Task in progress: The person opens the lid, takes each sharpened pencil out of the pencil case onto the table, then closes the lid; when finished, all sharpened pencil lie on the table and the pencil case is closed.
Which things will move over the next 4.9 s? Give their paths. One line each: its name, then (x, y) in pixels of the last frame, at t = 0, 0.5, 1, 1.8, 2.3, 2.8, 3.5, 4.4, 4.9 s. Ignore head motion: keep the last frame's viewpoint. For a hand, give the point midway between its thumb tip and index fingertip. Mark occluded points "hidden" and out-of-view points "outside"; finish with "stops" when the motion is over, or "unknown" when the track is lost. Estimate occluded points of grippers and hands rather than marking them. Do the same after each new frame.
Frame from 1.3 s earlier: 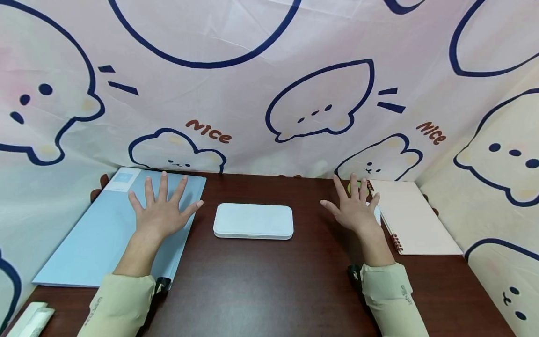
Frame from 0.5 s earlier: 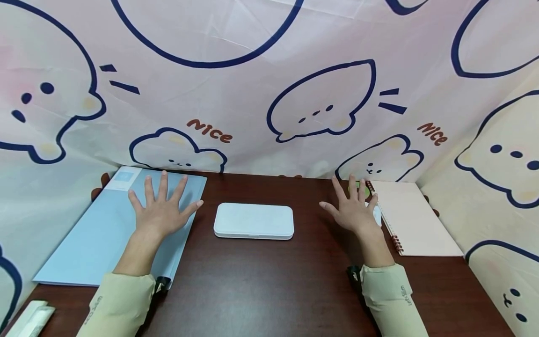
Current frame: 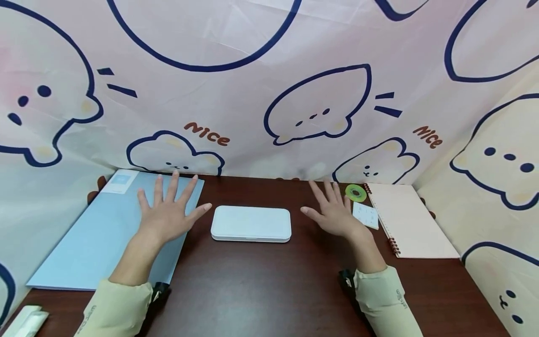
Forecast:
white pencil case with hinged lid: (251, 224) (251, 224) (249, 223) (250, 223) (251, 220) (253, 204) stops
left hand: (197, 190) (217, 214) (220, 222) (221, 222) (220, 220) (217, 216) (219, 222) stops
right hand: (301, 193) (265, 219) (264, 227) (265, 226) (266, 220) (270, 192) (272, 176) (270, 206) (270, 211)

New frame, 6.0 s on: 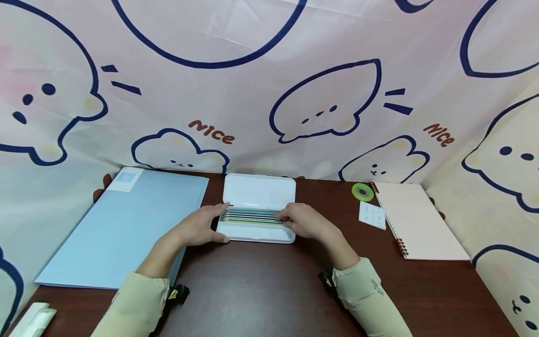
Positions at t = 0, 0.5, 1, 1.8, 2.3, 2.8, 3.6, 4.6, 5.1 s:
teal pencil: hidden hidden (260, 220) (311, 198) (331, 197) (330, 205) (327, 209) stops
right hand: (274, 222) (274, 223) (279, 218) (328, 202) (344, 203) stops

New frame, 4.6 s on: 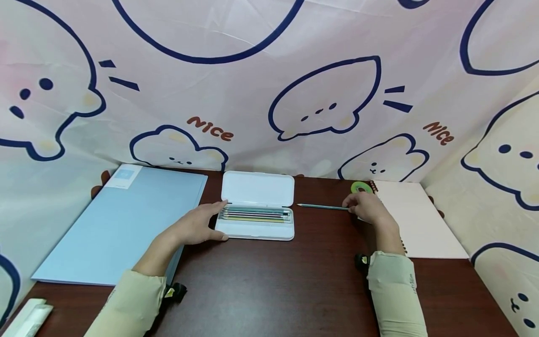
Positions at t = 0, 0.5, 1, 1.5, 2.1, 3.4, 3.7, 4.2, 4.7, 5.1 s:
tan pencil: hidden hidden hidden hidden (254, 219) (293, 205) (302, 201) (316, 200) (325, 205) (327, 209)
right hand: (342, 208) (341, 205) (312, 200) (278, 214) (270, 222) (306, 207) (318, 203) (331, 203) (339, 207) (340, 210)

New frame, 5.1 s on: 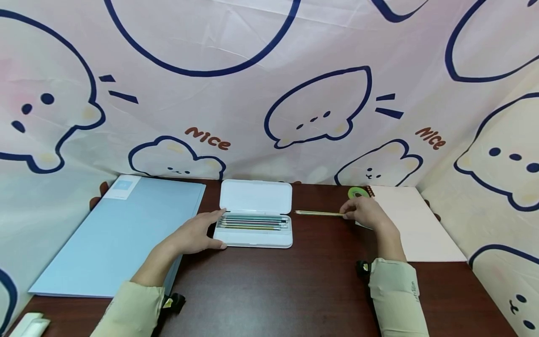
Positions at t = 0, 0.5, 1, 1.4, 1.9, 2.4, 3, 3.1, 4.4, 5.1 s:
right hand: (338, 215) (339, 215) (338, 216) (338, 217) (335, 212) (334, 214) (334, 214) (332, 213) (268, 220) (266, 227)

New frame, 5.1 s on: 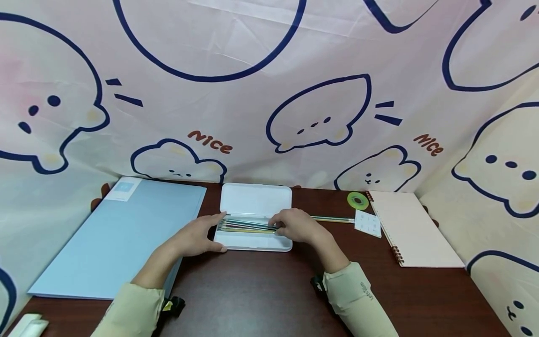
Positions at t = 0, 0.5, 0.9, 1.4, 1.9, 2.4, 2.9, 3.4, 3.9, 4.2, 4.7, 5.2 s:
yellow pencil: (251, 231) (250, 231) (254, 227) (293, 216) (328, 213) (329, 220) (329, 223) (328, 223) stops
right hand: (266, 230) (267, 232) (273, 225) (308, 216) (342, 216) (345, 221) (344, 223) (343, 223) (340, 223) stops

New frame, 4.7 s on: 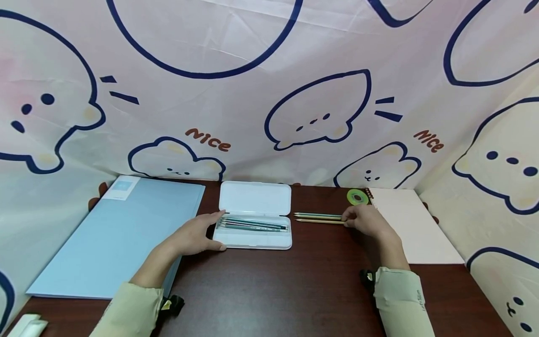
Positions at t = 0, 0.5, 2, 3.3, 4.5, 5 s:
yellow pencil: (324, 222) (324, 222) (338, 223) (338, 223) hidden hidden
light blue-green pencil: hidden hidden (253, 222) (264, 220) (304, 221) (318, 221)
right hand: (339, 222) (338, 223) (274, 223) (287, 222) (321, 222) (333, 222)

